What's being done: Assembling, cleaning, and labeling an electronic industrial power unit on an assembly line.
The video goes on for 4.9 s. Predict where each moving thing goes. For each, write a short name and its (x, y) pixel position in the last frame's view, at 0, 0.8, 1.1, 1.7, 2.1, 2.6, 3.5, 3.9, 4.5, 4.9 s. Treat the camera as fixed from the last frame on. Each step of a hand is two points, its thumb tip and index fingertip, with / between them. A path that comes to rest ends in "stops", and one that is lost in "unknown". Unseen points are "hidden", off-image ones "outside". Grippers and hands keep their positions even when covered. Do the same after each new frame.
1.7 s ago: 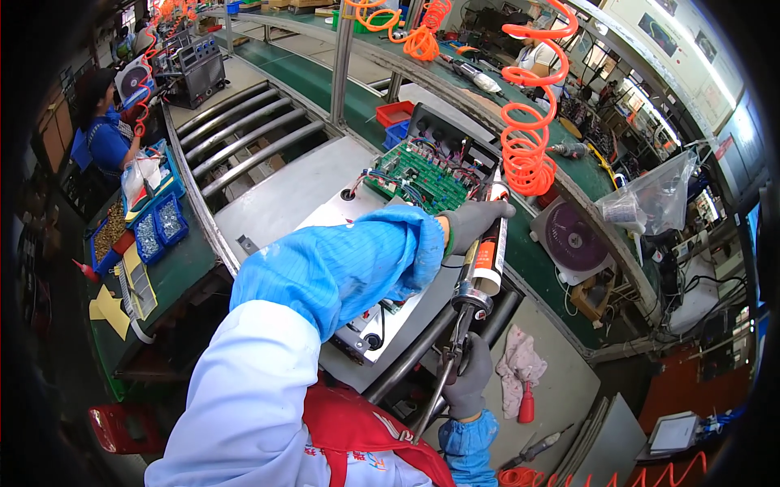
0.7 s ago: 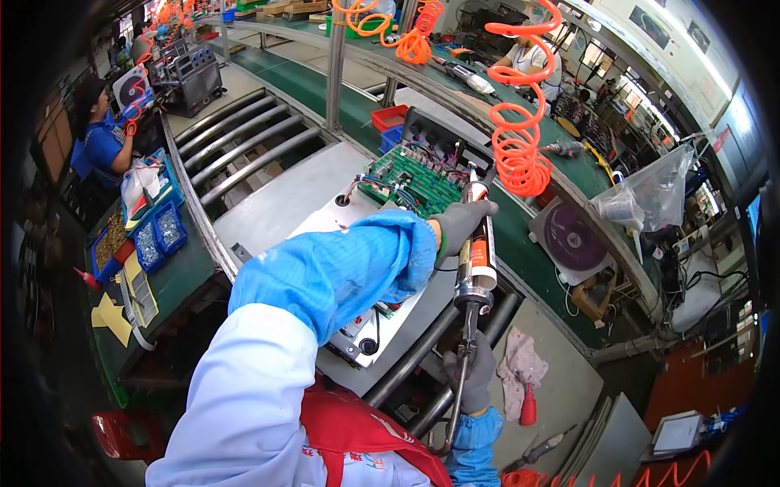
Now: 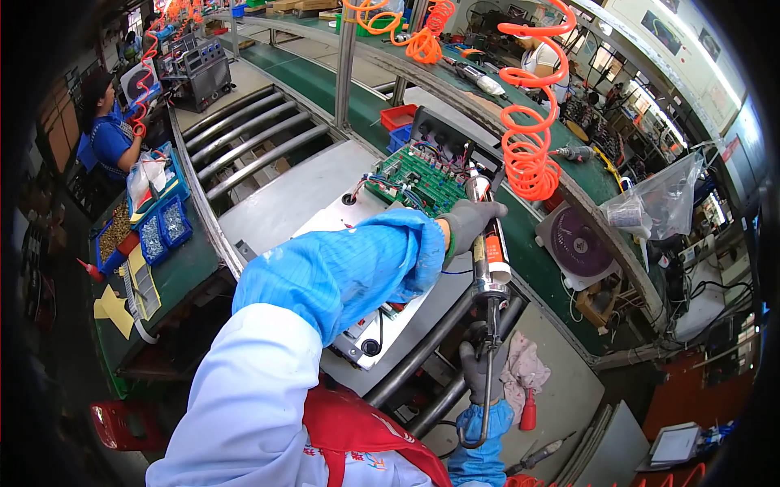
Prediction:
caulking gun with sealant tube: (489, 258) (490, 267) (490, 270) (490, 277) (487, 276) (487, 274) (533, 441) (525, 440) (513, 429) (513, 429)
left hand: (504, 209)/(492, 215) (512, 221)/(497, 224) (516, 228)/(499, 229) (516, 234)/(501, 230) (511, 234)/(496, 233) (508, 233)/(497, 237) (520, 330)/(516, 318) (341, 254)/(355, 221) (269, 239)/(275, 219) (287, 250)/(293, 238)
right hand: (463, 346)/(473, 329) (455, 354)/(468, 343) (450, 356)/(465, 347) (448, 357)/(463, 349) (447, 355)/(462, 347) (455, 357)/(478, 337) outside/(486, 478) (489, 472)/(475, 470) (532, 422)/(546, 420) (525, 425)/(536, 422)

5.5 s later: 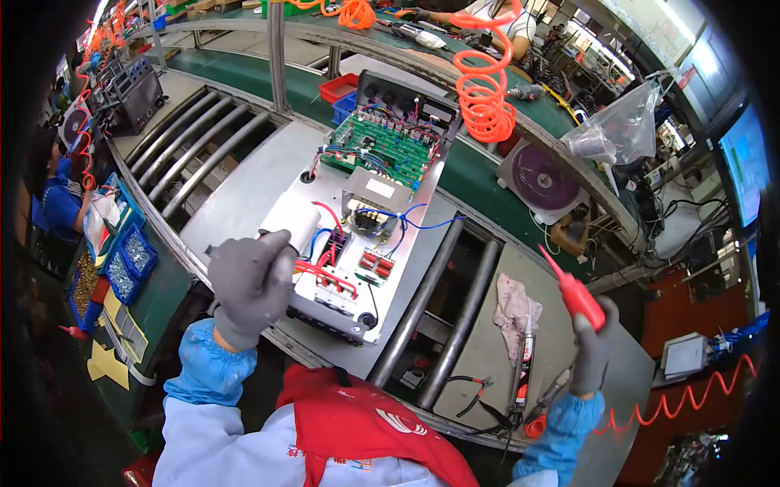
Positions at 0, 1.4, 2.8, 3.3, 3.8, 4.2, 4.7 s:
red squeeze bottle: (580, 301) (415, 95) (401, 93) (396, 86) (429, 111) (446, 116) (448, 115)
open power unit chassis: (372, 213) (350, 201) (344, 202) (345, 202) (348, 201) (343, 193) (346, 201)
left hand: (281, 255)/(283, 238) (251, 308)/(264, 274) (246, 302)/(258, 277) (246, 304)/(257, 280) (247, 307)/(256, 280) (239, 294)/(246, 264) (244, 309)/(254, 270)
right hand: (579, 318)/(596, 300) (443, 123)/(468, 110) (434, 119)/(453, 103) (436, 119)/(454, 97) (455, 139)/(480, 131) (473, 136)/(492, 135) (481, 130)/(497, 132)

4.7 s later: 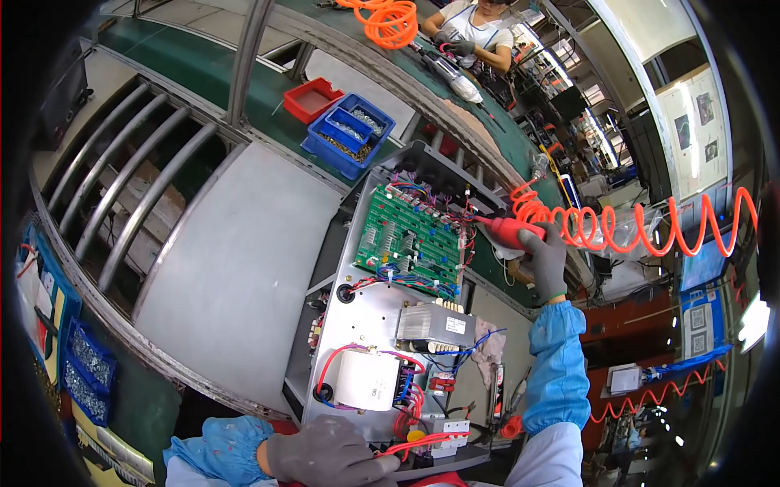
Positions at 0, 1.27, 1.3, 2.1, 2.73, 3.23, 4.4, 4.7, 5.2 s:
red squeeze bottle: (514, 231) (494, 225) (493, 224) (498, 234) (488, 390) (474, 379) hidden hidden hidden
open power unit chassis: (400, 317) (401, 316) (401, 315) (397, 316) (415, 330) (418, 336) (358, 358) stops
left hand: (391, 484)/(400, 459) (389, 482)/(397, 461) (389, 481)/(397, 461) (386, 485)/(399, 459) (337, 462)/(320, 420) (339, 442)/(299, 416) (241, 430)/(229, 419) outside (139, 483)/(122, 478)
right hand: (522, 232)/(528, 227) (493, 233)/(508, 215) (494, 233)/(509, 216) (497, 245)/(515, 228) (497, 398)/(485, 391) (474, 381)/(474, 380) (329, 431)/(324, 429) (265, 438)/(259, 430) (151, 462)/(141, 439)

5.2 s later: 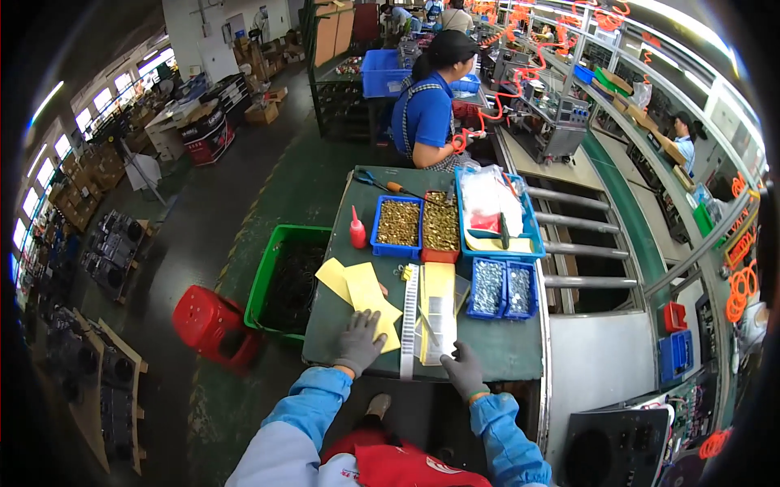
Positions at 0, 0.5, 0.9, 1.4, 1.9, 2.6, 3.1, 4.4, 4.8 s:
metal tweezers: hidden hidden hidden (426, 356) (413, 354) (411, 352) (409, 365) stops
left hand: (384, 337)/(378, 315) (357, 332)/(355, 316) (373, 341)/(370, 327) (407, 361)/(409, 346) (393, 364)/(399, 346) (394, 365)/(400, 346) (394, 365)/(399, 345) (390, 362)/(394, 358) (390, 362)/(395, 357)
right hand: (443, 358)/(455, 345) (424, 337)/(432, 334) (423, 334)/(433, 331) (436, 366)/(433, 355) (413, 377)/(414, 357) (413, 377)/(416, 361) (418, 368)/(417, 366) (417, 378)/(418, 374) (417, 377)/(418, 375)

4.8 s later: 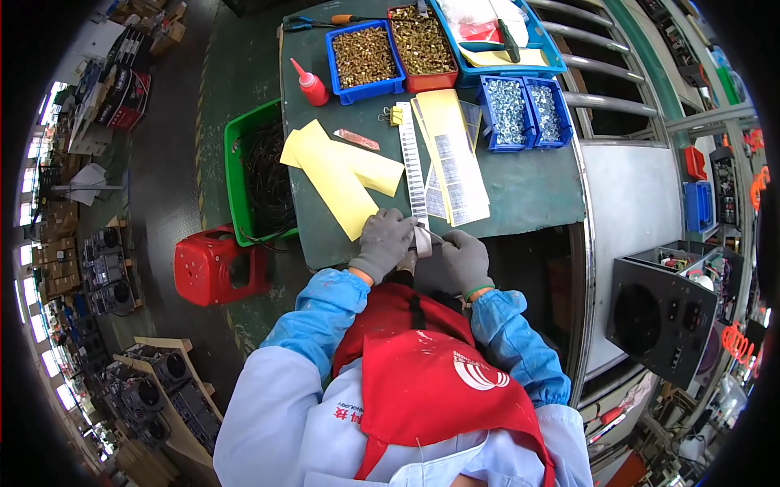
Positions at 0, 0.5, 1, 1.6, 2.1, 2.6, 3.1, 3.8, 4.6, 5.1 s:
open power unit chassis: (673, 309) (673, 309) (673, 309) (673, 309) (673, 309) (673, 309) (673, 309) (684, 296) (679, 310) (683, 307)
metal tweezers: (434, 235) (443, 230) (488, 238) (573, 290) (610, 331) (611, 319) (620, 344) (623, 446) (641, 441) (639, 439)
small barcode label: hidden hidden (474, 224) (573, 262) (613, 307) (614, 297) (626, 319) (634, 442) (649, 440) (647, 437)
left hand: (410, 232)/(413, 224) (405, 225)/(404, 215) (500, 248)/(510, 247) (571, 298)/(575, 287) (615, 301)/(608, 296) (614, 289)/(608, 287) (629, 275)/(618, 282) (706, 257)/(704, 238) (710, 291)/(703, 278) (703, 288)/(698, 284)
right hand: (446, 242)/(446, 237) (461, 249)/(460, 234) (503, 268)/(513, 253) (573, 315)/(571, 300) (607, 355)/(613, 342) (610, 342)/(609, 330) (616, 367)/(614, 354) (619, 447)/(619, 444) (640, 441)/(640, 439) (630, 445)/(629, 442)

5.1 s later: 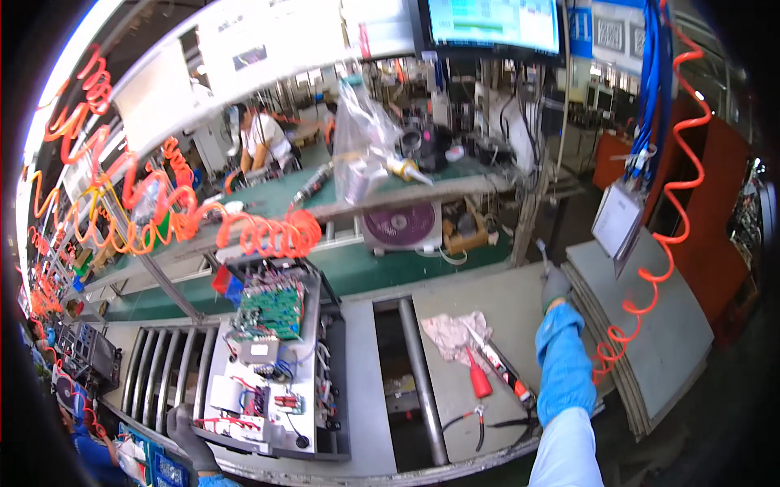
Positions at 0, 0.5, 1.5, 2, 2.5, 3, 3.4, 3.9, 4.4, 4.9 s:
open power unit chassis: (271, 363) (273, 367) (286, 410) (283, 410) (293, 392) (270, 389) (276, 403) stops
metal tweezers: (545, 259) (372, 405) (307, 443) (316, 436) (312, 434) (328, 476) outside outside outside outside
small barcode label: (540, 245) (354, 389) (290, 432) (273, 440) hidden hidden hidden hidden hidden hidden
left hand: (189, 403)/(194, 403) (194, 399)/(205, 400) (235, 437)/(231, 424) (242, 438)/(226, 436) (261, 439)/(236, 413) (269, 442)/(239, 417) outside outside outside outside
right hand: (556, 271)/(552, 277) (384, 422)/(379, 413) (324, 459)/(315, 447) (331, 451)/(321, 436) (329, 448)/(317, 440) (347, 486)/(347, 479) outside outside outside outside

